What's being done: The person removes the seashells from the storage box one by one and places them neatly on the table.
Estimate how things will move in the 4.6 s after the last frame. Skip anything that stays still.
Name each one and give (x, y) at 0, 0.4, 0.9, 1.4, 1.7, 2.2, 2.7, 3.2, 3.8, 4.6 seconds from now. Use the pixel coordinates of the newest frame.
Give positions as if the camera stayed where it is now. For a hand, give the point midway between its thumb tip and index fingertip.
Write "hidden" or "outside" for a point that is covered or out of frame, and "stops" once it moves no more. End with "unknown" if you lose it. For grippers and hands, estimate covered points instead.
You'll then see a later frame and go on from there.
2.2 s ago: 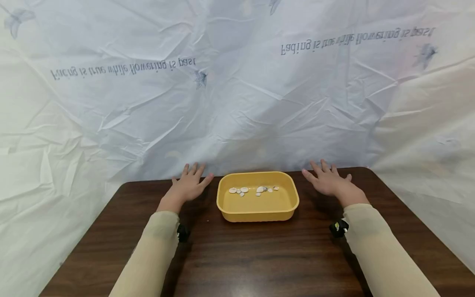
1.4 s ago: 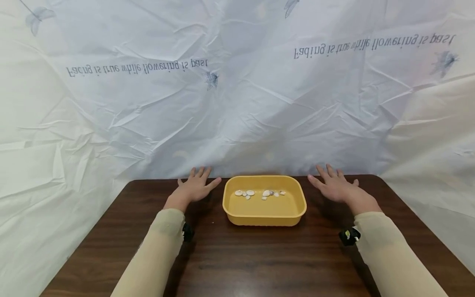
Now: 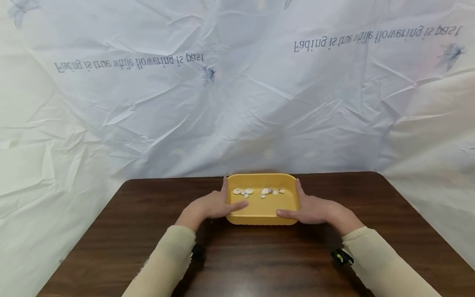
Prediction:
right hand: (293, 194) (292, 197) (292, 196) (291, 197) (292, 197) (295, 195) (279, 169) (262, 187) (264, 197) (260, 197)

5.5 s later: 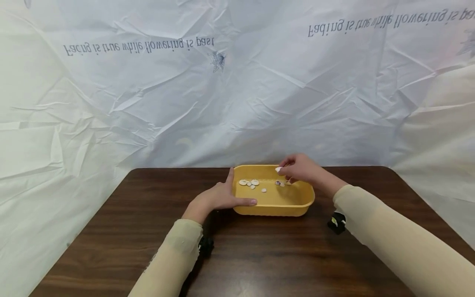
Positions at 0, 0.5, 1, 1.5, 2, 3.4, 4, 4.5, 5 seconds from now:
large white seashell: (279, 169) (294, 166) (292, 168) (290, 175) (252, 219) (229, 242) stops
right hand: (280, 173) (294, 168) (294, 171) (292, 180) (252, 225) (227, 248) (226, 245) (238, 182) (261, 178)

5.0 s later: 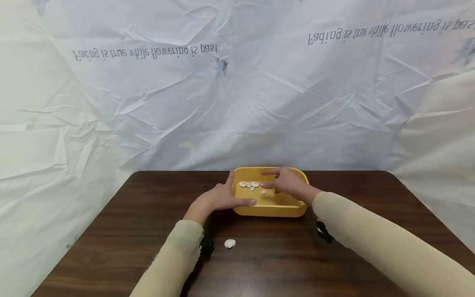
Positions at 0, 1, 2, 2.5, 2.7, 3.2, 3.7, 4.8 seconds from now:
small white seashell: (263, 192) (261, 193) (259, 194) (260, 194) (260, 193) (261, 186) (264, 175) (245, 241)
right hand: (262, 181) (262, 194) (259, 195) (260, 196) (260, 196) (262, 189) (266, 180) (244, 248)

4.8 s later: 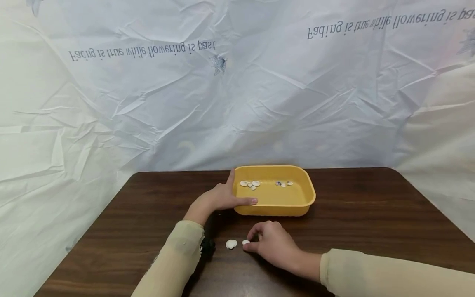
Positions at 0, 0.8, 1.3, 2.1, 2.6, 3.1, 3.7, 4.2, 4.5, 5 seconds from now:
medium white seashell: (256, 183) (256, 183) (256, 183) (256, 183) (256, 183) (258, 186) (258, 185) (261, 175) (260, 176) (265, 175)
right hand: (245, 249) (246, 247) (251, 207) (252, 182) (255, 188) (258, 190) (259, 190) (261, 180) stops

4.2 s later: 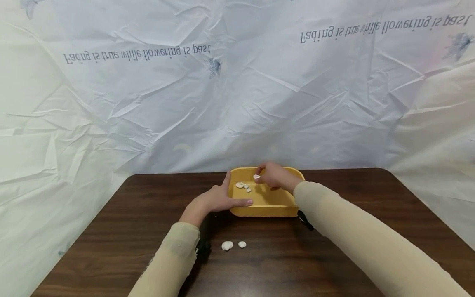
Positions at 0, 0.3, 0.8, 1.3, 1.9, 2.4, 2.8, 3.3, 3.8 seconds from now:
medium white seashell: (257, 177) (256, 178) (260, 176) (260, 190) (251, 222) (254, 244) stops
right hand: (257, 181) (257, 181) (260, 181) (259, 196) (251, 229) (256, 244) (256, 246) (255, 247) (256, 250)

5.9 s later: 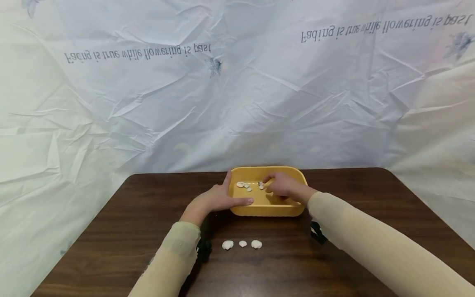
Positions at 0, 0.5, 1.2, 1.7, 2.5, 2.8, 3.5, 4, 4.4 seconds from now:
small cream seashell: hidden (267, 190) (266, 192) (268, 195) (264, 200) (264, 191) (269, 206) (266, 227) (270, 241)
right hand: (266, 189) (268, 193) (267, 193) (268, 195) (266, 203) (266, 193) (271, 210) (267, 233) (271, 246)

